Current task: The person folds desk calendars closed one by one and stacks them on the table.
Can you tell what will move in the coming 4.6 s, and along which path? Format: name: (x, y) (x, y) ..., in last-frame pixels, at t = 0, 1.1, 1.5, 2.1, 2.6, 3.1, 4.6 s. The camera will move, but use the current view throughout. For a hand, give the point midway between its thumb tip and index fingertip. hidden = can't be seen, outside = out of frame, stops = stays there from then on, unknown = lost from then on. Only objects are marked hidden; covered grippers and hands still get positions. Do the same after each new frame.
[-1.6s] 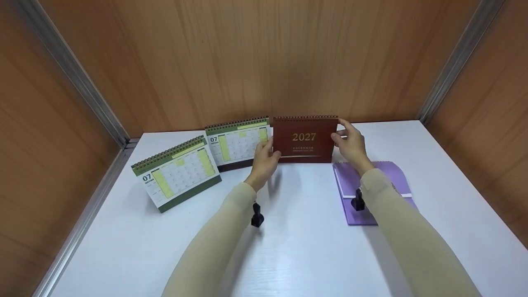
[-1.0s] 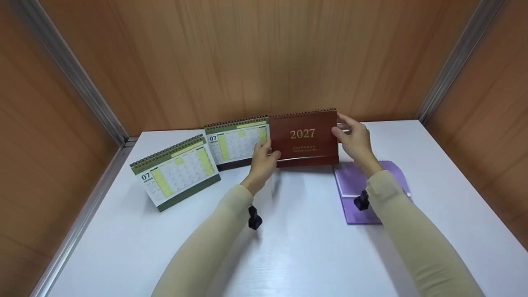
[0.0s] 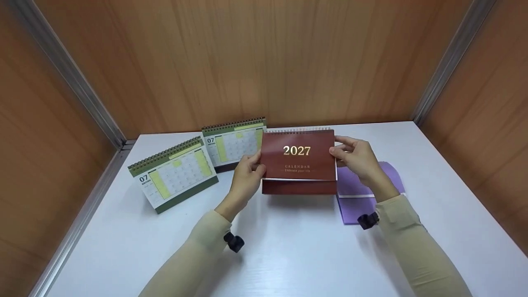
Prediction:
dark red 2027 desk calendar: (299, 162) (288, 185) (287, 187) (287, 190) (289, 193) (290, 196) (290, 199)
left hand: (259, 156) (251, 175) (250, 176) (251, 177) (253, 181) (254, 184) (254, 171)
right hand: (328, 143) (316, 165) (314, 166) (313, 169) (313, 173) (313, 177) (307, 166)

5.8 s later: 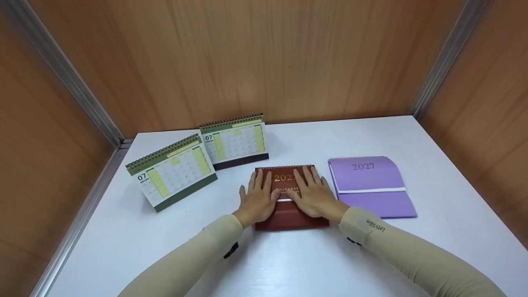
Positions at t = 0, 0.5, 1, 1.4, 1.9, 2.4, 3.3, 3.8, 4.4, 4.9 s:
dark red 2027 desk calendar: (289, 196) (289, 197) (289, 197) (289, 197) (289, 198) (290, 198) (288, 197) (287, 196) (308, 177) (347, 172)
left hand: (270, 180) (272, 184) (272, 185) (273, 185) (272, 186) (262, 180) (252, 191) (252, 192) (271, 175) (306, 171)
right hand: (288, 180) (288, 183) (287, 184) (287, 184) (288, 186) (298, 170) (311, 183) (307, 185) (332, 163) (368, 158)

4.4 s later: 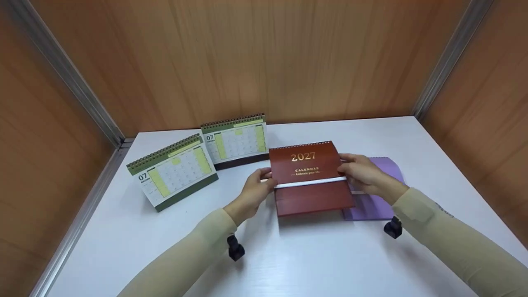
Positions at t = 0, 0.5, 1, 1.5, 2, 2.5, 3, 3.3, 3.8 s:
dark red 2027 desk calendar: (309, 177) (348, 173) (367, 176) (374, 179) (373, 184) stops
left hand: (272, 175) (308, 172) (328, 175) (337, 178) (340, 182) (341, 183) (346, 189) (331, 183) (266, 151)
right hand: (333, 163) (369, 159) (388, 162) (396, 167) (394, 171) (393, 174) (394, 174) (396, 172) (379, 145)

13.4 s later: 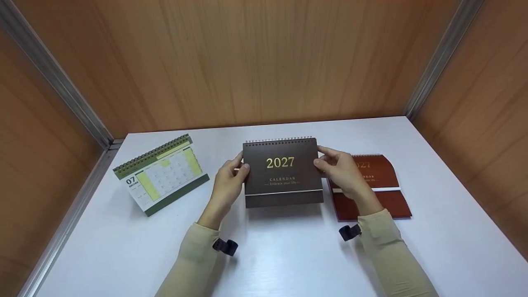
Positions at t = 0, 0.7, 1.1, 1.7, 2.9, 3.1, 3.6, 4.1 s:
dark brown 2027 desk calendar: hidden (282, 180) (283, 184) (284, 187) (286, 193) stops

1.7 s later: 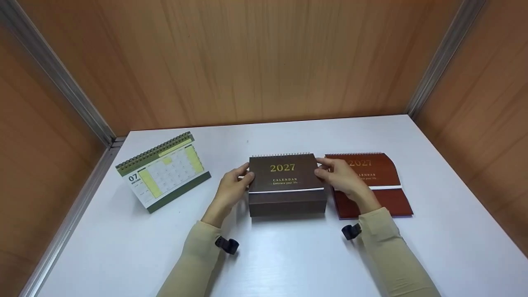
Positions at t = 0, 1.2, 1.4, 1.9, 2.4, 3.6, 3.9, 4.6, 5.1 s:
dark brown 2027 desk calendar: (285, 185) (287, 191) (287, 192) (287, 193) (286, 195) (286, 197) (285, 197) (286, 197) hidden
left hand: (247, 168) (249, 175) (249, 174) (253, 171) (262, 169) (270, 183) stops
right hand: (311, 165) (311, 171) (309, 170) (303, 167) (284, 168) (282, 180) (282, 182) unknown

